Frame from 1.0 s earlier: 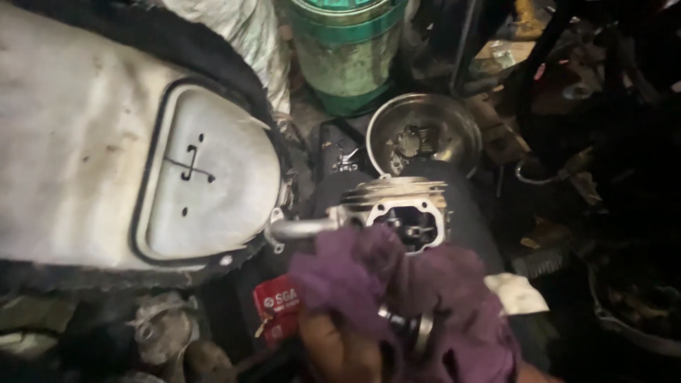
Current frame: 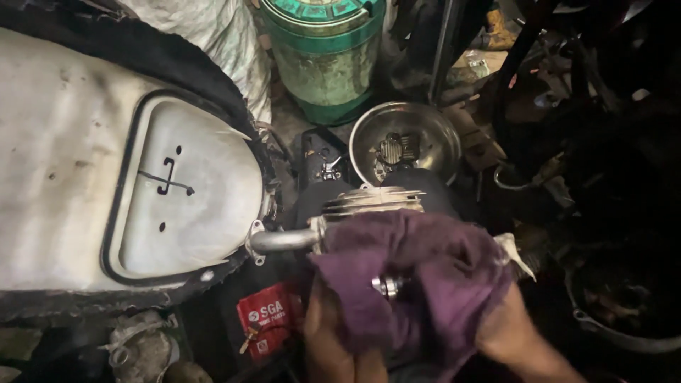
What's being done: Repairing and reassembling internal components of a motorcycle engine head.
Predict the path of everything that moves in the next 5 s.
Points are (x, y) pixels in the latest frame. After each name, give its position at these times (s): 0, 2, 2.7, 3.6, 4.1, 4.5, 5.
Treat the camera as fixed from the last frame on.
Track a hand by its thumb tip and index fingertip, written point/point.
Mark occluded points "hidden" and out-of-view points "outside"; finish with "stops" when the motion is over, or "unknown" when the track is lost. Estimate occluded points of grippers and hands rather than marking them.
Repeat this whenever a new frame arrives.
purple rag: (415, 279) (442, 316) (415, 307) (422, 288) (444, 289) (404, 293) (465, 280)
steel camshaft with bearings: (392, 286) hidden (410, 299) (408, 288) (440, 269) (425, 307) (423, 312)
right hand: (457, 332)/(459, 295) (446, 363)/(423, 338) (457, 328)/(433, 286) (462, 315)/(442, 295) (485, 310)/(482, 269) (478, 284)/(448, 264) (500, 319)/(470, 291)

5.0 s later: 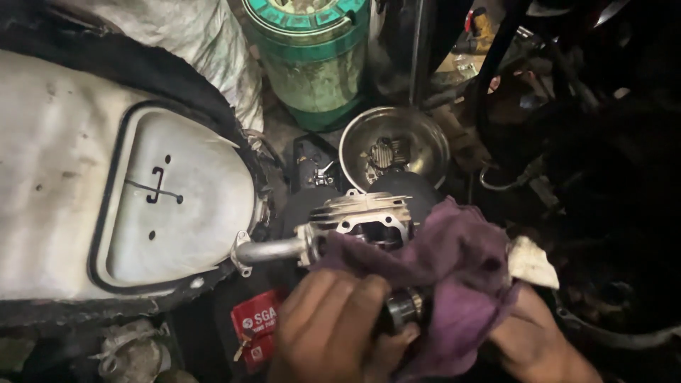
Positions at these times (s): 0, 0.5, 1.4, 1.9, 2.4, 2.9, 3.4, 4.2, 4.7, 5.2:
purple rag: (447, 277) (462, 287) (447, 284) (475, 289) (441, 275) (445, 277) (440, 268) (453, 269) (455, 288) (449, 307)
steel camshaft with bearings: (402, 309) (393, 300) (411, 294) (393, 277) (399, 274) (388, 268) (416, 273) (418, 273) (432, 303) (319, 315)
left hand: (408, 320)/(382, 279) (380, 278)/(366, 303) (406, 294)/(374, 264) (397, 280)/(385, 257) (429, 298)/(407, 250) (415, 294)/(395, 247) (428, 319)/(389, 275) (405, 298)/(390, 262) (434, 356)/(422, 323) (282, 339)/(321, 328)
right hand: (480, 313)/(452, 287) (456, 336)/(432, 268) (420, 335)/(414, 297) outside/(444, 355) (459, 333)/(411, 266) (444, 301)/(463, 258) (445, 303)/(413, 250) (483, 283)/(461, 231) (479, 304)/(470, 249) unknown

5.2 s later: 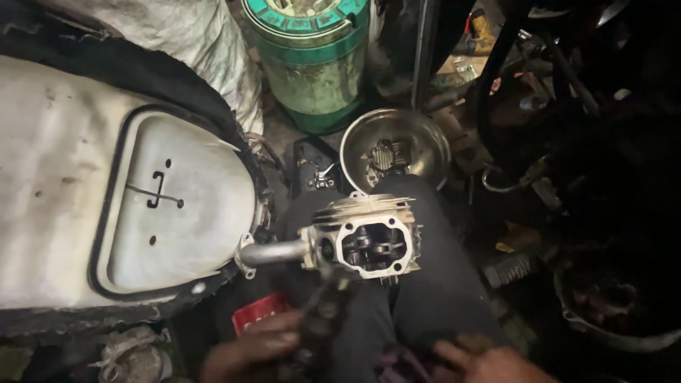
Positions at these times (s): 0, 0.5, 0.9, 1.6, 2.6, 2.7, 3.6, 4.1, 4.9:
silver engine cylinder head: (364, 238) (364, 238) (382, 227) (386, 204) (386, 221) (386, 229) (380, 226) (383, 226) (389, 227)
purple rag: (451, 314) (444, 337) (438, 354) stops
steel camshaft with bearings: (322, 317) (479, 273) (491, 258) (458, 247) (474, 211) (482, 243) (468, 262) (496, 285) (521, 295)
left hand: (285, 341)/(324, 330) (445, 342)/(422, 286) (392, 267)/(375, 167) (392, 230)/(369, 165) (422, 271)/(340, 217) (439, 276)/(346, 217) (328, 198)/(360, 186) (331, 202)/(359, 193) (345, 205)/(365, 183)

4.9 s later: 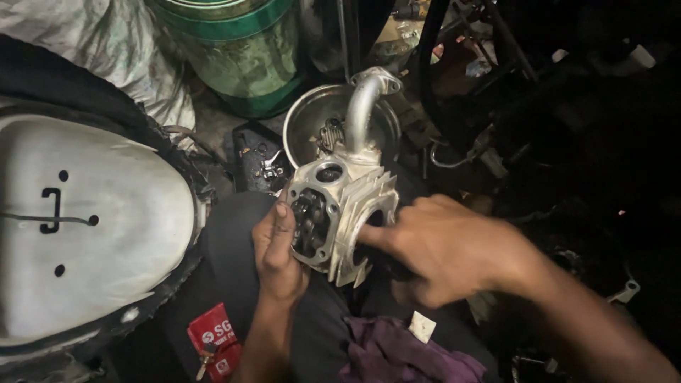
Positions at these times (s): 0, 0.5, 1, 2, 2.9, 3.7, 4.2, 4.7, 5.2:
silver engine cylinder head: (340, 221) (342, 219) (341, 221) (331, 225) (334, 227) (329, 232) (332, 237) (342, 235) (342, 237)
steel camshaft with bearings: (473, 285) (490, 291) (418, 292) (379, 231) (391, 229) (398, 225) (399, 227) hidden hidden
left hand: (281, 205)/(305, 178) (281, 204)/(308, 180) (280, 207)/(307, 183) (274, 222)/(304, 191) (295, 238)/(292, 195) (321, 263)/(281, 210) (318, 261)/(284, 217) (331, 267)/(321, 246) (336, 267)/(313, 239)
right hand: (410, 292)/(367, 236) (507, 328)/(460, 272) (410, 325)/(365, 240) (371, 274)/(370, 221) (390, 256)/(415, 226) (408, 240)/(414, 222) (400, 245)/(414, 235) (394, 250)/(406, 237) (397, 239)/(396, 225)

